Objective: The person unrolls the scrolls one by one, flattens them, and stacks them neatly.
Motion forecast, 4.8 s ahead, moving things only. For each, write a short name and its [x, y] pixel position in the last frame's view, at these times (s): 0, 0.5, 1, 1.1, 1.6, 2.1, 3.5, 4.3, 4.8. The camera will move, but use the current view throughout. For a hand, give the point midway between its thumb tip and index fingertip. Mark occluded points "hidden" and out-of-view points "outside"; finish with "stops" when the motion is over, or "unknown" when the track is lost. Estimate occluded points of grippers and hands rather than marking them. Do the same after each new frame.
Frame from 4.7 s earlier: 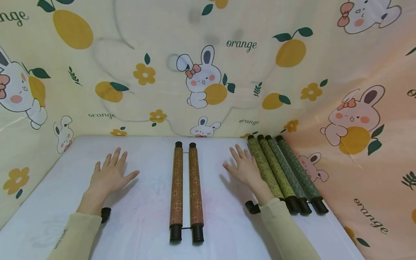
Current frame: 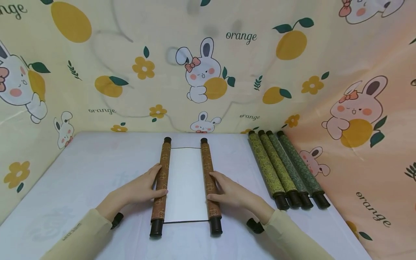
left hand: [168, 177] [166, 178] [162, 178] [162, 179] [154, 180] [150, 180] [137, 184] [130, 189] [125, 189]
right hand: [212, 183] [216, 183] [220, 185] [220, 185] [226, 185] [232, 184] [242, 186] [247, 191] [251, 190]

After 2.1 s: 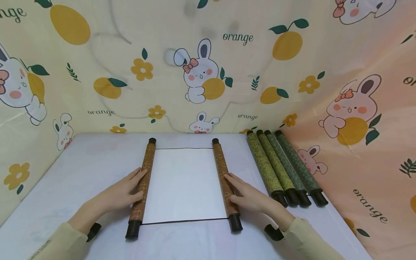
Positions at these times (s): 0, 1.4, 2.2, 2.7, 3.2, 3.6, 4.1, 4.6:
left hand: [149, 180] [136, 185] [130, 190] [124, 190] [118, 190] [120, 194] [115, 193] [111, 192]
right hand: [230, 184] [241, 185] [246, 190] [250, 189] [253, 188] [253, 189] [256, 190] [257, 188]

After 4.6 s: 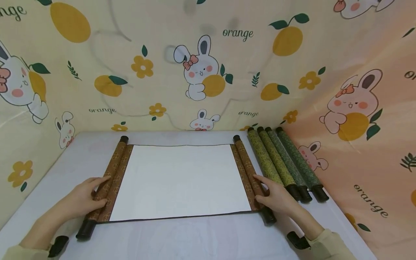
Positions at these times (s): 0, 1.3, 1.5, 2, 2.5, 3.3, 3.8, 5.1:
brown patterned scroll: [181, 179] [172, 164] stops
left hand: [113, 189] [111, 170] [113, 171] [113, 173] [126, 167] [199, 143] [237, 146] [270, 167]
right hand: [258, 185] [242, 170] [241, 169] [242, 171] [247, 170] [273, 155] [286, 161] [281, 168]

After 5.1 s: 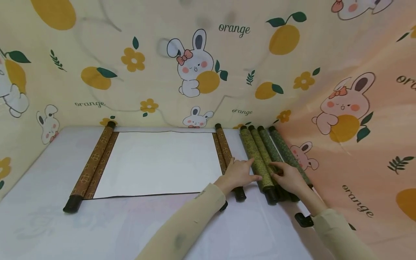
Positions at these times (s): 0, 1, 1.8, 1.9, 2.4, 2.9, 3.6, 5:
yellow-green patterned scroll: [260, 160] [258, 160] [257, 156] [257, 153] [249, 141] [224, 133] [178, 138] [174, 144]
left hand: [263, 167] [264, 169] [260, 164] [260, 163] [248, 156] [220, 154] [175, 148] [173, 153]
right hand: [274, 168] [271, 167] [269, 165] [269, 163] [262, 156] [236, 154] [193, 164] [192, 161]

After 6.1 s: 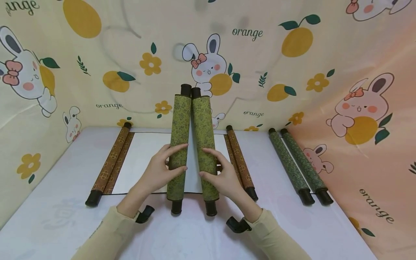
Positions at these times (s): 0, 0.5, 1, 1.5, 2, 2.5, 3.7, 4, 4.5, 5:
left hand: [191, 156] [184, 153] [182, 153] [184, 153] [178, 150] [172, 148] [164, 143] [167, 144] [162, 143] [155, 140]
right hand: [206, 160] [213, 156] [215, 157] [215, 157] [222, 152] [224, 152] [231, 148] [227, 149] [229, 149] [236, 145]

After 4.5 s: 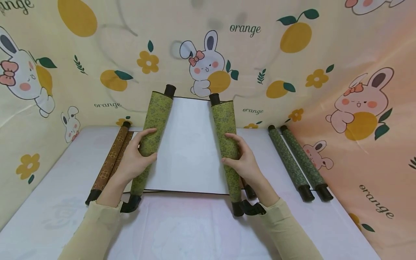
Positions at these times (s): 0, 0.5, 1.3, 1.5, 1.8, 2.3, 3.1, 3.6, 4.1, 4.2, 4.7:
left hand: [161, 142] [153, 139] [151, 139] [149, 138] [146, 137] [146, 137] [136, 131] [131, 131] [127, 128] stops
right hand: [228, 146] [235, 143] [237, 142] [241, 141] [245, 139] [243, 141] [249, 138] [255, 136] [254, 136] [254, 136] [258, 135]

